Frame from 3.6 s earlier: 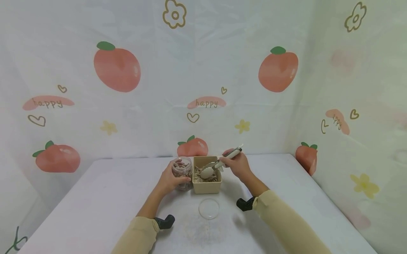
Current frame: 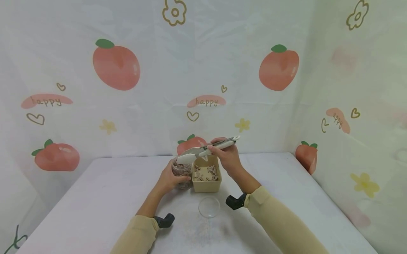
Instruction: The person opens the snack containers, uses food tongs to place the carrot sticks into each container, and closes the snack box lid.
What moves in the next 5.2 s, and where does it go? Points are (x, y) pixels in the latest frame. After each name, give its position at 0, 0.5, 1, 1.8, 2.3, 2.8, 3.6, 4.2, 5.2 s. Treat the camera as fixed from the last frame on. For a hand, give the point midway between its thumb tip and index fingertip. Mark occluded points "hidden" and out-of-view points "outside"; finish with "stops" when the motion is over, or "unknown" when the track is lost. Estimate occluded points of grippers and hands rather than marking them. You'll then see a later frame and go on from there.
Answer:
white and steel food tongs: (207, 150) (213, 149) (211, 149) (202, 152) (206, 148) (214, 144) (222, 150) (222, 157) (222, 155)
right hand: (207, 145) (213, 145) (210, 147) (199, 150) (204, 145) (213, 141) (222, 146) (220, 152) (219, 151)

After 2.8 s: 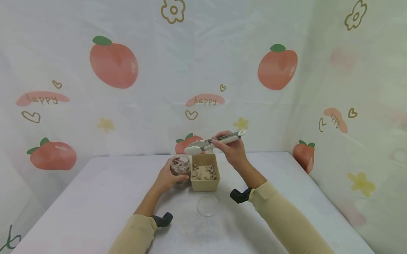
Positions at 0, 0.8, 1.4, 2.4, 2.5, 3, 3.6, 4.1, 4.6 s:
white and steel food tongs: (213, 143) (221, 150) (221, 156) stops
right hand: (212, 140) (221, 145) (219, 151) stops

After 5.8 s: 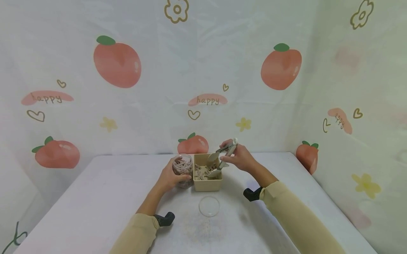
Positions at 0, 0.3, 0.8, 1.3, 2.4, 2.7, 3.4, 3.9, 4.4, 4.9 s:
white and steel food tongs: (223, 156) (224, 155) (223, 156) (222, 156) (221, 156) (221, 158) (221, 159) (224, 156) (225, 148) (219, 143)
bunch of pale carrot sticks: hidden hidden hidden hidden hidden (206, 167) (204, 168) (203, 164) (200, 154) (191, 150)
right hand: (219, 154) (219, 153) (219, 154) (219, 155) (218, 153) (219, 158) (219, 157) (223, 153) (224, 145) (218, 141)

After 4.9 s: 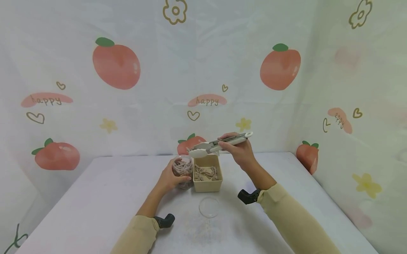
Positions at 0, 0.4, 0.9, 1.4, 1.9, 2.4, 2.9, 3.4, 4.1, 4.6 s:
white and steel food tongs: (219, 144) (210, 146) (211, 145) (221, 143) (224, 152) (221, 160) (219, 161) (218, 163) (214, 161) (215, 159)
bunch of pale carrot sticks: (190, 151) (181, 157) hidden hidden hidden hidden hidden hidden hidden hidden
right hand: (218, 141) (210, 143) (211, 143) (221, 140) (224, 148) (220, 156) (217, 160) (217, 159) (213, 157) (214, 155)

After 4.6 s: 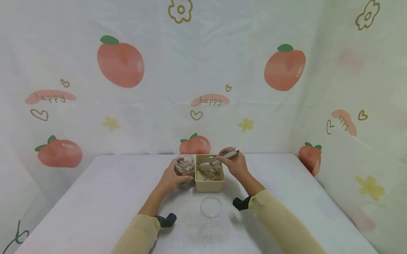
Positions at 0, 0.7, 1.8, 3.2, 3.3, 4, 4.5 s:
white and steel food tongs: (218, 159) (224, 157) (223, 160) (224, 145) (223, 144) (209, 142) (207, 145)
bunch of pale carrot sticks: hidden (209, 171) (207, 171) (204, 156) (201, 155) (186, 153) (184, 158)
right hand: (217, 155) (223, 155) (221, 158) (222, 143) (221, 141) (208, 138) (207, 141)

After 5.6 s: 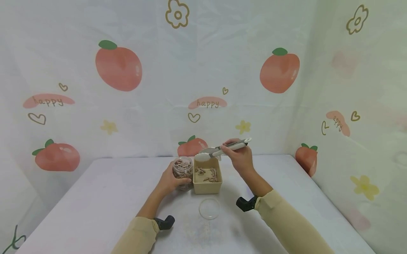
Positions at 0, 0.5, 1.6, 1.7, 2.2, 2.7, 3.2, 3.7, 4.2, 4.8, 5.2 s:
white and steel food tongs: (221, 150) (220, 159) (215, 163) (214, 162) (214, 163) (218, 160) (219, 153) (216, 148) (210, 148) (215, 148) (223, 148)
bunch of pale carrot sticks: hidden hidden hidden (200, 172) (200, 171) (202, 168) (200, 160) (193, 154) (185, 159) hidden hidden
right hand: (222, 146) (220, 156) (215, 159) (214, 160) (211, 160) (216, 158) (217, 151) (213, 145) (209, 145) (215, 145) (223, 146)

